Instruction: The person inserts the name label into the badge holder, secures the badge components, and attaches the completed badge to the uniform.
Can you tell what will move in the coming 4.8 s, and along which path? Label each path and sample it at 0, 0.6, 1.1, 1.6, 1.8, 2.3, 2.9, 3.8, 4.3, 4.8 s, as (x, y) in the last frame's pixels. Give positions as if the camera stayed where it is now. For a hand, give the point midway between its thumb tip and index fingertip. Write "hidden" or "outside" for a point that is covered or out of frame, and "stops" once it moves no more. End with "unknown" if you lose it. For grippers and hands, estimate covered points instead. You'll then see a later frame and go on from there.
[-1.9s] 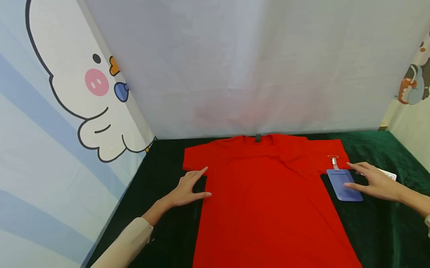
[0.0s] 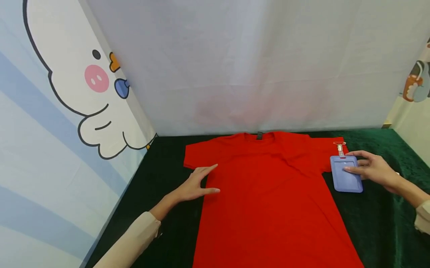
blue badge holder frame with clear window: (346, 174) (330, 173) (305, 173) (286, 174) (280, 174) (270, 174) (264, 173) (262, 171) stops
blue badge holder back plate: (346, 175) (330, 174) (305, 174) (286, 175) (279, 174) (269, 174) (264, 174) (262, 171) stops
metal badge clip with clear strap: (340, 149) (329, 147) (306, 146) (290, 145) (286, 145) (280, 145) (280, 150) (287, 156) (287, 156) (284, 159)
left hand: (215, 175) (221, 175) (230, 176) (241, 179) (247, 180) (254, 180) (248, 176) (247, 171) stops
right hand: (337, 159) (321, 160) (300, 159) (284, 164) (280, 164) (271, 165) (269, 164) stops

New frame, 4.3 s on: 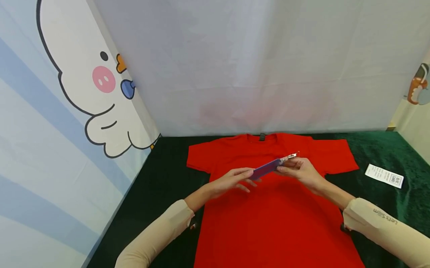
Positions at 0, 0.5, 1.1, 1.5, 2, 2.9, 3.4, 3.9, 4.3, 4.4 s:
blue badge holder frame with clear window: (265, 169) (262, 169) (257, 169) (255, 169) (254, 171) (255, 168) (257, 172) (262, 163) stops
blue badge holder back plate: (265, 169) (262, 169) (257, 169) (255, 169) (254, 170) (256, 167) (257, 172) hidden hidden hidden
metal badge clip with clear strap: (290, 157) (286, 160) (282, 161) (280, 163) (279, 171) (278, 167) (271, 167) (267, 165) (266, 163) (265, 162)
left hand: (251, 171) (249, 169) (246, 169) (243, 171) (243, 172) (243, 170) (256, 167) (259, 161) stops
right hand: (271, 164) (272, 163) (274, 161) (275, 162) (274, 169) (271, 167) (265, 168) (262, 167) stops

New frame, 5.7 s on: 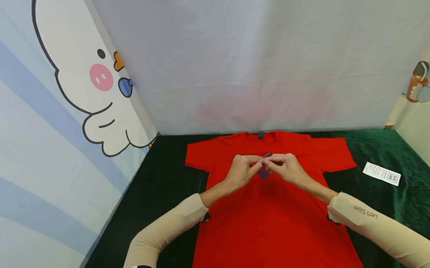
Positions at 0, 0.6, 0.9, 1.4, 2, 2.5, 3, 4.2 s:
blue badge holder frame with clear window: (265, 167) (262, 165) (263, 168) (263, 167) (262, 167) (258, 168) (255, 169) (248, 170)
blue badge holder back plate: (265, 167) (262, 165) (263, 168) (263, 167) (262, 167) (258, 168) (255, 169) (248, 170)
metal badge clip with clear strap: (264, 160) (264, 161) (267, 161) (266, 161) (267, 159) (268, 162) (270, 167) (300, 160)
left hand: (259, 160) (257, 157) (258, 161) (256, 163) (258, 166) (254, 166) (253, 168) (246, 169)
right hand: (258, 162) (260, 162) (263, 162) (263, 161) (263, 160) (264, 162) (264, 166) (295, 162)

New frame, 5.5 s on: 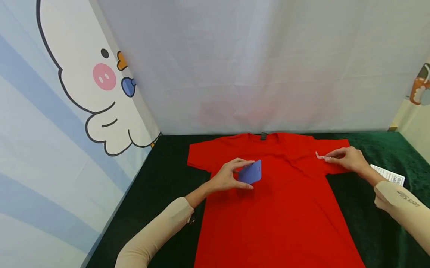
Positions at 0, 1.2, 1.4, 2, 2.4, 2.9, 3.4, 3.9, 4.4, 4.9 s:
blue badge holder frame with clear window: (250, 173) (255, 171) (255, 170) (260, 171) (262, 172) (267, 176) (264, 176) stops
blue badge holder back plate: (250, 173) (255, 171) (255, 170) (260, 171) (262, 172) (267, 175) (264, 176) (264, 177) (265, 176) (267, 175)
left hand: (248, 171) (252, 170) (253, 169) (257, 170) (254, 169) (246, 169) stops
right hand: (317, 155) (291, 156) (278, 159) (266, 162) (268, 165) (273, 167) stops

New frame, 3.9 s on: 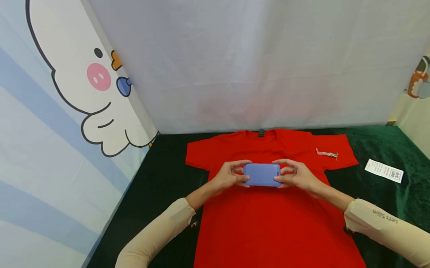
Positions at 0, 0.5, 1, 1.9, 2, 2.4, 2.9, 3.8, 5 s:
blue badge holder back plate: (263, 175) (263, 174) (265, 172) (267, 171) (267, 171) (271, 171) (271, 170) (273, 171) (276, 172)
right hand: (269, 168) (268, 167) (271, 165) (272, 164) (274, 163) (278, 164) (278, 163) (280, 164) (282, 165)

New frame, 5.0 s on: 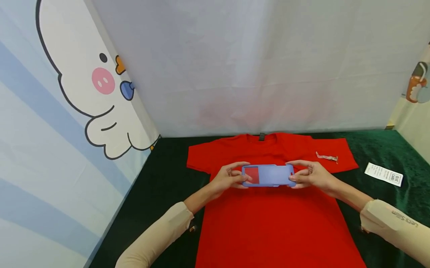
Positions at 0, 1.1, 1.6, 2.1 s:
blue badge holder back plate: (277, 175) (294, 169) (316, 167) (325, 170)
right hand: (283, 168) (301, 163) (322, 162) (327, 168)

